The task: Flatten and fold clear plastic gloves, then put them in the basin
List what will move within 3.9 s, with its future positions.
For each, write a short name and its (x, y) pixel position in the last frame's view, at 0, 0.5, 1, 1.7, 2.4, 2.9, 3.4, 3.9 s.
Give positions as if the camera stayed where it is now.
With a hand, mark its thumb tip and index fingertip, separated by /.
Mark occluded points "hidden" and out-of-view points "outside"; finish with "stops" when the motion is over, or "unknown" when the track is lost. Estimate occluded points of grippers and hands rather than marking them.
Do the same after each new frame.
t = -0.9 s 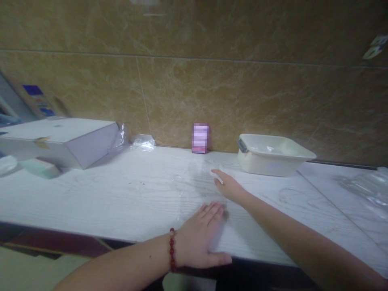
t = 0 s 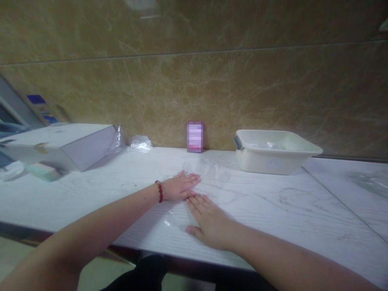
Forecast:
left hand: (195, 193)/(201, 180) (187, 170)/(191, 164) (183, 181)/(188, 170) (170, 182)/(175, 172) (166, 178)/(161, 179) (169, 176)/(167, 179) (170, 183)/(170, 174) (175, 184)/(175, 174)

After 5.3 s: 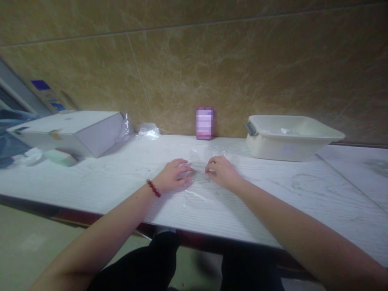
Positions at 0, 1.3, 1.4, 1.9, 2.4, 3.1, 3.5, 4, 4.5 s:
right hand: (210, 172)/(206, 173) (213, 168)/(207, 168) (208, 169)/(204, 166) (201, 177)/(200, 171) (207, 176)/(205, 170) (210, 175)/(208, 169) (212, 174)/(210, 170) (237, 155)/(235, 156) (234, 160)/(235, 157)

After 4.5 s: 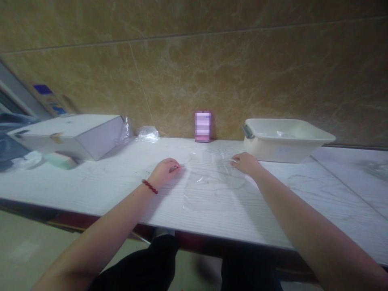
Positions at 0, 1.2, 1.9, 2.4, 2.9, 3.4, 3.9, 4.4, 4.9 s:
clear plastic glove: (209, 176) (209, 177) (216, 170) (215, 173) (214, 175) stops
left hand: (181, 168)/(180, 169) (179, 169)/(180, 169) (220, 156)/(218, 150) (221, 157)/(219, 162) (214, 165)/(217, 163) (214, 166)/(216, 164) (213, 166)/(216, 164) (213, 165)/(212, 164) (226, 179)/(227, 171)
right hand: (232, 162)/(233, 159) (230, 162)/(229, 153) (228, 164)/(227, 149) (224, 165)/(222, 153) (230, 164)/(225, 162) (228, 168)/(223, 164) (226, 175)/(223, 167) (229, 177)/(224, 166) (230, 178)/(223, 166)

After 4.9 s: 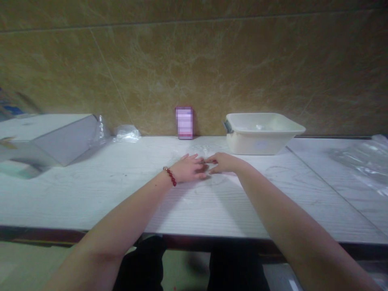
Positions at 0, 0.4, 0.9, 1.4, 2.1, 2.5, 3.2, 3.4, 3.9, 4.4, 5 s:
left hand: (206, 176)/(208, 168) (199, 179)/(204, 169) (193, 176)/(198, 169) (188, 174)/(194, 168) (184, 163)/(187, 161) (183, 159)/(184, 158) (181, 157)/(184, 154) (181, 157)/(184, 155) (182, 159)/(186, 155) (183, 159)/(186, 154) (163, 213)/(180, 179)
right hand: (210, 174)/(204, 163) (210, 174)/(206, 162) (210, 174)/(206, 159) (211, 174)/(206, 158) (211, 174)/(206, 158) (211, 175)/(208, 156) (210, 159)/(208, 150) (213, 175)/(207, 164) (208, 212)/(203, 204) unknown

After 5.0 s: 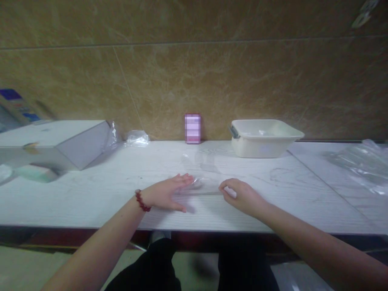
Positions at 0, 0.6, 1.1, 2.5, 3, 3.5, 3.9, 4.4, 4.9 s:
clear plastic glove: (204, 176) (205, 175) (206, 186) (202, 179) (201, 174) (203, 173) (202, 173) (207, 173) (209, 173)
left hand: (185, 210)/(196, 180) (194, 195)/(207, 190) (197, 206)/(211, 201) (191, 172)/(191, 174) (192, 165)/(191, 165) (188, 165)/(185, 159) (186, 162)/(184, 156) (202, 173)/(203, 165) (212, 182)/(209, 169)
right hand: (225, 192)/(220, 192) (225, 200)/(215, 183) (217, 197)/(203, 191) (215, 174)/(211, 173) (212, 163)/(216, 169) (213, 164)/(215, 165) (213, 165)/(216, 163) (213, 166)/(216, 163) (214, 163)/(216, 161)

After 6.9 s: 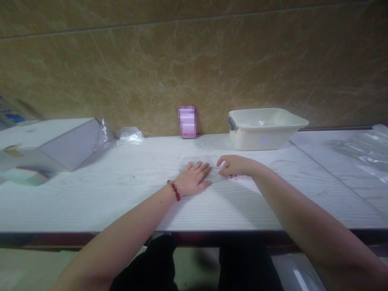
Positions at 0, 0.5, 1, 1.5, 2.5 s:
left hand: (211, 183)/(212, 169) (211, 183)/(212, 169) (202, 170)/(204, 160) (200, 173)/(197, 162) (187, 188)/(187, 159)
right hand: (220, 174)/(217, 168) (222, 171)/(220, 168) (208, 163)/(205, 159) (202, 171)/(203, 159) (219, 183)/(209, 158)

